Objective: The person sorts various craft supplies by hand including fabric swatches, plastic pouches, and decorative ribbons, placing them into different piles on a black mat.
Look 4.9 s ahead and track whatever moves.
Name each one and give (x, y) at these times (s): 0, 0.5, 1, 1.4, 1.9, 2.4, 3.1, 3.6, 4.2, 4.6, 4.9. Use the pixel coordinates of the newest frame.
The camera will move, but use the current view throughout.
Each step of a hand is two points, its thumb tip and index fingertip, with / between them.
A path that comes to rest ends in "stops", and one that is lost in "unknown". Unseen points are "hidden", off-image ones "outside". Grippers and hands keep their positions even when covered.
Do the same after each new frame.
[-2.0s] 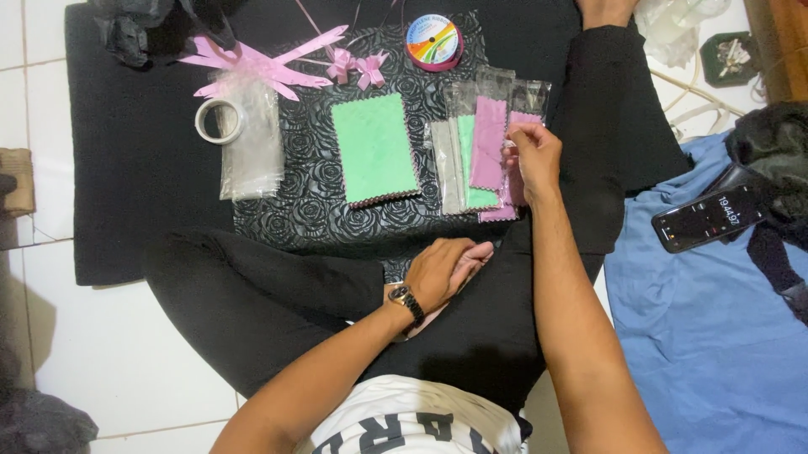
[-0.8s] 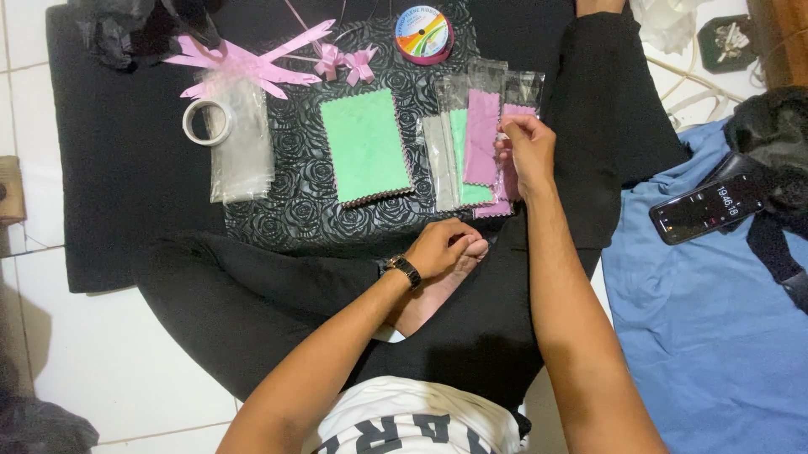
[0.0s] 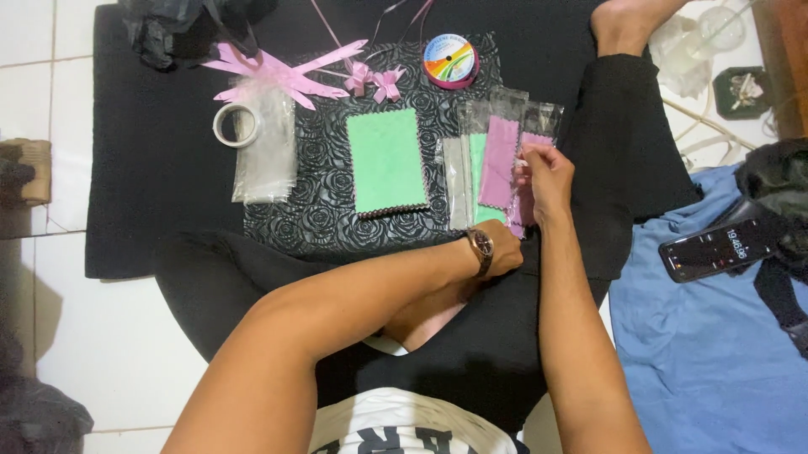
left hand: (510, 263)/(502, 262) (501, 263)/(496, 264) (498, 260)/(493, 262) (504, 255)/(498, 259) (483, 231)/(484, 226) (494, 256)/(489, 249) (483, 255)/(477, 243) (472, 245)/(479, 244) (473, 247)/(479, 240) stops
right hand: (524, 150)/(522, 147) (524, 151)/(523, 148) (524, 150)/(523, 148) (526, 152)/(525, 149) (525, 150)/(524, 146) (525, 152)/(523, 148) (524, 176)/(523, 170) (491, 255)/(486, 250) (482, 253)/(478, 246) (495, 244)/(493, 233) (494, 243)/(494, 234)

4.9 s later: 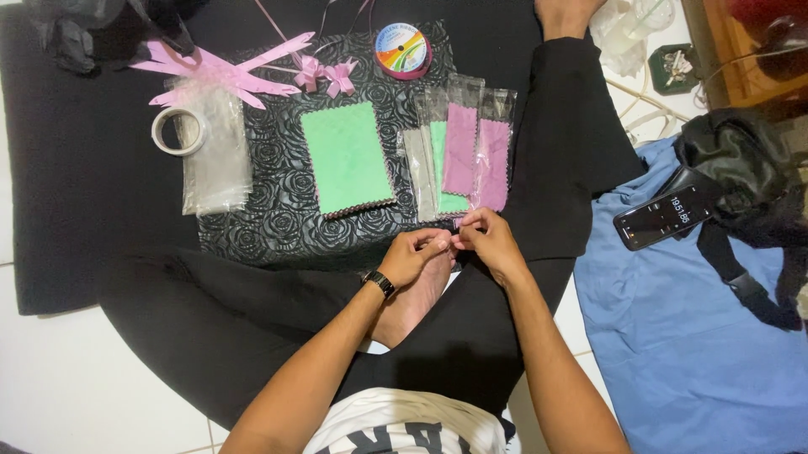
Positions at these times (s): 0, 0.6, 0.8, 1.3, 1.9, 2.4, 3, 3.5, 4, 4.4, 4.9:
right hand: (462, 231)/(462, 222) (463, 234)/(461, 225) (459, 240)/(461, 229) (453, 240)/(460, 231) (449, 242)/(461, 229) (467, 226)/(467, 218) (459, 229)/(457, 222) (454, 228)/(449, 225) (447, 241)/(437, 235) (443, 249)/(429, 240) (443, 248)/(428, 242)

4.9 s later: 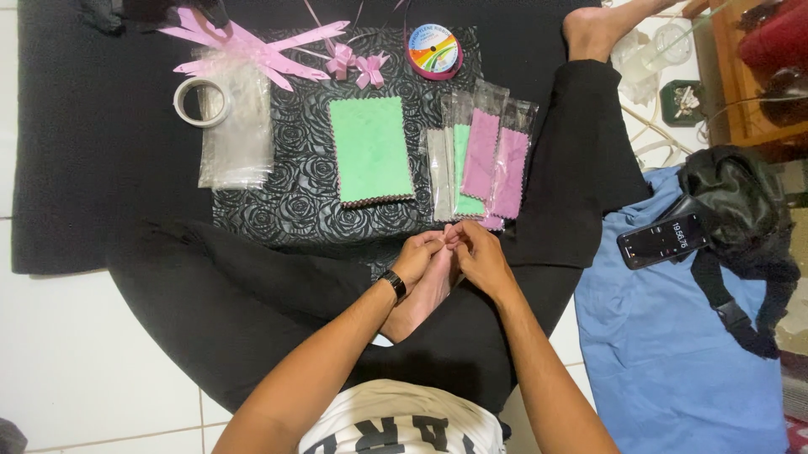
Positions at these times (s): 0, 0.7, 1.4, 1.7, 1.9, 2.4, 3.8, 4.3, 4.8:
pink cloth in clear plastic pouch: (482, 144) (482, 144) (482, 144) (482, 144) (482, 144) (479, 144) (468, 210) (472, 208) (469, 203)
left hand: (443, 241)/(450, 234) (443, 242)/(450, 236) (443, 242)/(451, 235) (448, 263)/(452, 234) (453, 262)/(455, 235) (463, 251)/(463, 249) (432, 327)/(447, 304) (423, 333)/(429, 327) (418, 341)/(420, 338)
right hand: (459, 248)/(446, 240) (457, 248)/(443, 241) (477, 231)/(468, 222) (473, 230)/(465, 222) (473, 229)/(465, 220) (462, 183)/(482, 172) (469, 235)/(470, 228) stops

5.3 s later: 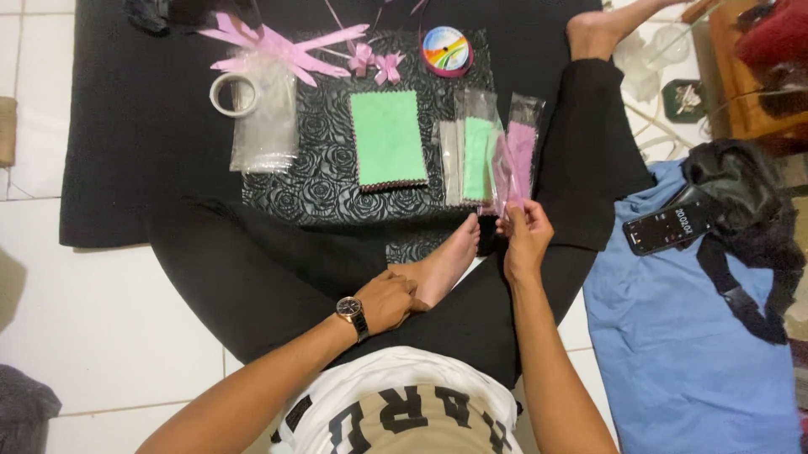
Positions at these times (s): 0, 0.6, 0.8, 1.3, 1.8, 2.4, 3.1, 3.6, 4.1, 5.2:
left hand: (415, 305)/(419, 308) (428, 302)/(444, 287) (429, 307)/(440, 292) (430, 308)/(436, 292) (432, 305)/(443, 290) (437, 299)/(444, 290) (434, 296)/(443, 292) (429, 310)/(435, 296) (428, 309)/(435, 293) (430, 308)/(430, 297)

